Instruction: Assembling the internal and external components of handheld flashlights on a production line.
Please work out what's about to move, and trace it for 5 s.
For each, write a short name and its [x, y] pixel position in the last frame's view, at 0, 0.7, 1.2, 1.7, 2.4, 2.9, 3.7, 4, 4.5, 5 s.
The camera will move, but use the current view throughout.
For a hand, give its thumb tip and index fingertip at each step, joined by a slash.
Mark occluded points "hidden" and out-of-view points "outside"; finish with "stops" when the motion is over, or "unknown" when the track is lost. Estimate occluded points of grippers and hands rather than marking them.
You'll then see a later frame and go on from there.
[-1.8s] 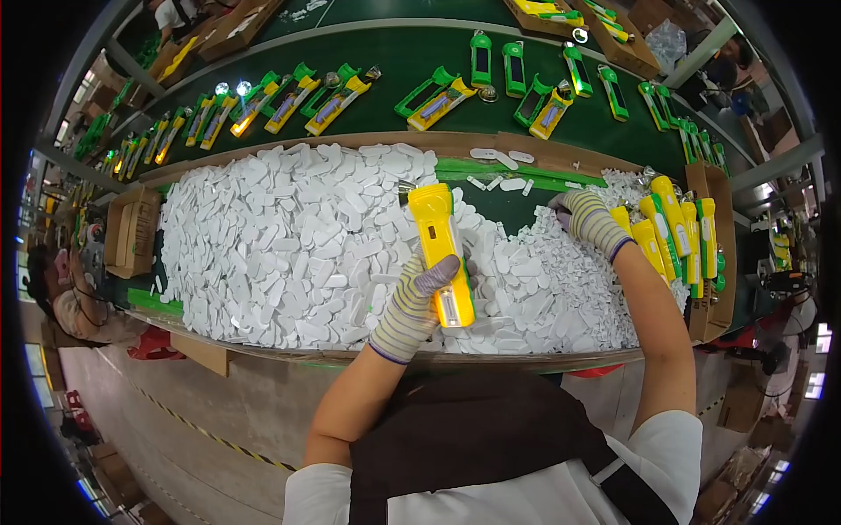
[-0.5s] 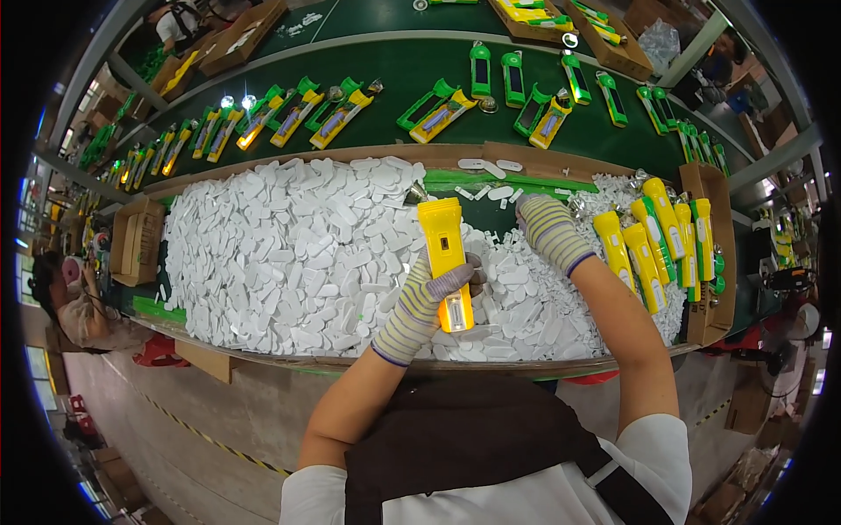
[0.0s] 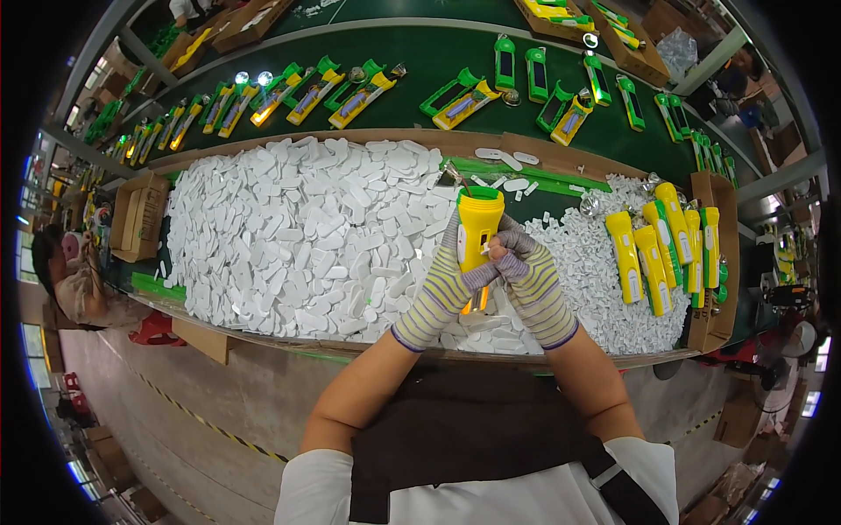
yellow and green flashlight: [477, 245] [489, 240] [475, 52] [467, 63] stops
yellow and green flashlight: [566, 118] [566, 118] [595, 131] [552, 100] [354, 261] [368, 267] [406, 246] [413, 262] [382, 252] [429, 239]
white oval plastic cover: hidden hidden hidden hidden hidden [450, 200] [427, 221] [421, 220] [421, 227] [421, 235]
left hand: [500, 261]/[481, 217] [506, 272]/[488, 217] [484, 63]/[467, 33] [509, 116]/[511, 109] [349, 253]/[390, 249] [410, 242]/[418, 232] [433, 219]/[434, 203] [438, 232]/[437, 210] [416, 239]/[422, 222] [406, 237]/[441, 218]
right hand: [495, 251]/[490, 244] [497, 245]/[510, 238] [597, 122]/[629, 129] [544, 114]/[560, 83] [441, 213]/[442, 196] [456, 194]/[462, 201] [426, 221]/[449, 225] [442, 230]/[459, 211] [439, 287]/[446, 247] [451, 283]/[455, 243]

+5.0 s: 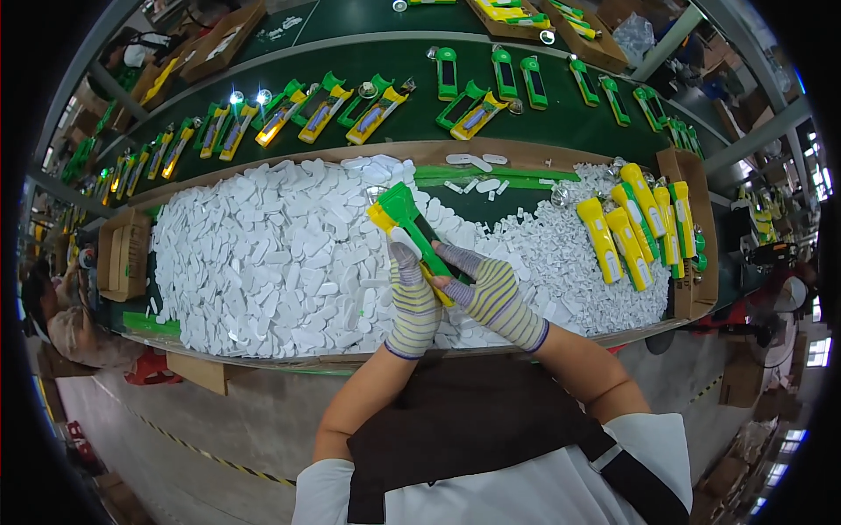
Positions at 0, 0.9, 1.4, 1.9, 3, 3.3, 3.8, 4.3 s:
yellow and green flashlight: [417, 241] [457, 222] [436, 239] [479, 230] [418, 40] [432, 69] [463, 70] [463, 70]
yellow and green flashlight: [474, 113] [474, 113] [474, 113] [474, 113] [492, 110] [532, 106] [522, 238] [487, 337]
white oval plastic cover: [405, 241] [418, 231] [426, 226] hidden hidden hidden hidden hidden
left hand: [392, 245]/[421, 224] [436, 230]/[456, 220] [431, 235]/[449, 225] [488, 253]/[482, 208] [430, 52]/[411, 30] [441, 92]/[430, 62] [490, 209]/[521, 221] [473, 299]/[498, 300]
right hand: [439, 283]/[438, 246] [516, 210]/[524, 202] [497, 213]/[494, 209] [485, 226]/[481, 225] [485, 125]/[477, 121] [515, 128]/[514, 122] [532, 228]/[516, 212] [477, 222]/[464, 207]

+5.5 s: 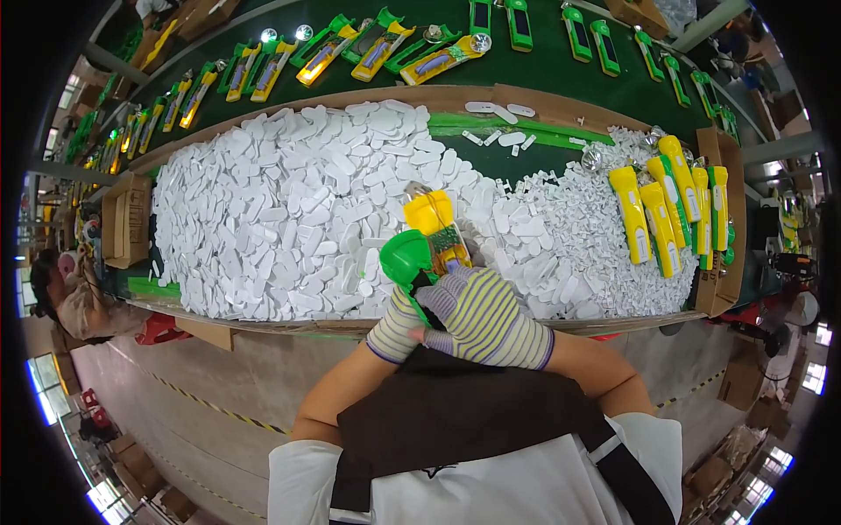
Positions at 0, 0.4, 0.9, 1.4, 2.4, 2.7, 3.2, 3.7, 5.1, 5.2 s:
yellow and green flashlight: [431, 249] [402, 244] [417, 243] [445, 219] [442, 217] [443, 207] [516, 269] [468, 195] [522, 8] [490, 8]
yellow and green flashlight: [439, 59] [439, 59] [439, 59] [439, 59] [439, 59] [439, 59] [439, 59] [439, 59] [494, 53] [451, 39]
white oval plastic cover: hidden hidden [505, 196] [449, 232] hidden hidden [521, 247] [485, 181] hidden hidden
left hand: [410, 261]/[435, 243] [360, 220]/[411, 223] [404, 226]/[432, 228] [469, 242]/[450, 194] [423, 196]/[462, 189] [421, 196]/[454, 184] [537, 271]/[529, 205] [474, 202]/[487, 184] [465, 68]/[483, 39] [430, 53]/[456, 24]
right hand: [418, 339]/[429, 298] [499, 210]/[493, 201] [512, 213]/[510, 200] [463, 229]/[460, 151] [481, 248]/[494, 214] [468, 263]/[477, 215] [532, 190]/[516, 193] [505, 166]/[512, 156] [503, 6]/[515, 4] [487, 18]/[496, 14]

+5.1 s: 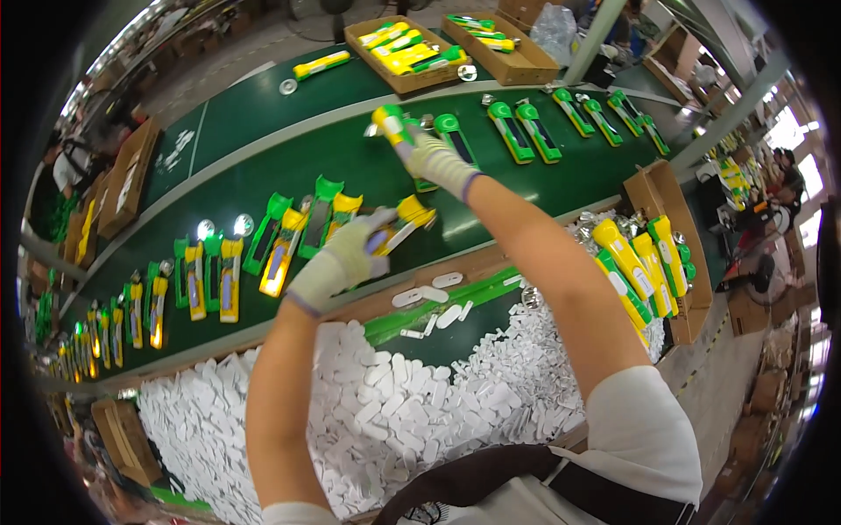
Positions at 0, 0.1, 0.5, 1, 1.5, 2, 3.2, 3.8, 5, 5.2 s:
yellow and green flashlight: [401, 144] [369, 156] [406, 194] stops
yellow and green flashlight: [392, 231] [346, 247] [374, 326] [416, 449] [394, 480] [361, 479] [447, 498] [423, 464] [441, 462] [429, 462]
white oval plastic cover: hidden hidden hidden hidden hidden [400, 375] hidden hidden [444, 408] [437, 407]
left hand: [370, 266]/[375, 219] [331, 283]/[343, 232] [362, 367]/[363, 313] [371, 446]/[401, 431] [357, 463]/[383, 440] [374, 444]/[379, 428] [447, 472]/[463, 445] [403, 433]/[427, 405] [431, 440]/[447, 397] [432, 432]/[446, 398]
right hand: [381, 154]/[392, 138] [370, 171]/[377, 157] [389, 315]/[383, 329] [403, 449]/[420, 425] [423, 443]/[424, 429] [404, 379]/[396, 365] [460, 389]/[420, 366] [475, 434]/[478, 413] [497, 321]/[487, 323] [501, 324]/[493, 322]

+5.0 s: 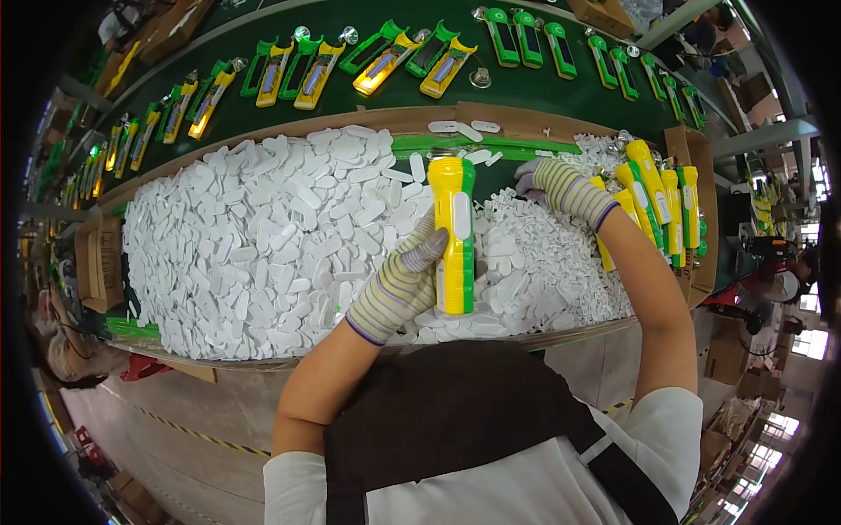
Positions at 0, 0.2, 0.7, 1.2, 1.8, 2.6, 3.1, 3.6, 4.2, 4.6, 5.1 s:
yellow and green flashlight: [453, 235] [440, 236] [450, 258] [463, 247] [462, 219] [483, 17] [480, 37] stops
yellow and green flashlight: [444, 63] [444, 63] [444, 63] [444, 63] [444, 63] [459, 43] [442, 134] [362, 287] [364, 291] [352, 271] [368, 241]
left hand: [440, 235]/[464, 215] [444, 228]/[462, 218] [474, 253]/[457, 217] [486, 256]/[464, 202] [483, 242]/[462, 194] [455, 89]/[456, 51] [461, 178]/[461, 130] [365, 223]/[426, 221] [349, 234]/[402, 219] [346, 225]/[392, 205] [348, 221]/[395, 217]
right hand: [525, 189]/[516, 187] [526, 201]/[517, 198] [498, 209]/[495, 202] [471, 230]/[484, 211] [466, 213]/[483, 194] [494, 40]/[499, 25] [496, 146]/[465, 138] [413, 201]/[407, 189] [444, 299]/[448, 283] [445, 309]/[446, 287] [481, 171]/[479, 163]

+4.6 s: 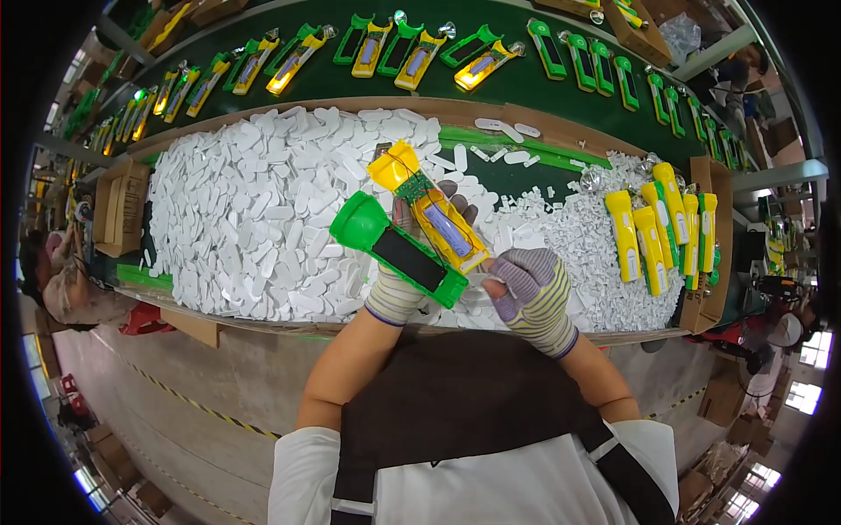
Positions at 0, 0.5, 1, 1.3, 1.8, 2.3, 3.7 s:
yellow and green flashlight: [418, 223] [428, 208] [462, 217] [477, 216] [464, 224] [464, 212] [517, 221]
white oval plastic cover: hidden hidden [500, 189] [477, 218] [467, 210] [458, 204] hidden
left hand: [396, 196]/[441, 185] [399, 192]/[441, 198] [475, 211]/[474, 198] [494, 239]/[474, 183] [449, 201]/[479, 202] [446, 205]/[472, 194] [528, 243]/[512, 196]
right hand: [479, 288]/[485, 266] [521, 172]/[519, 165] [518, 190]/[512, 176] [479, 225]/[471, 156] [504, 252]/[513, 224] [485, 265]/[495, 224] [520, 222]/[520, 215]

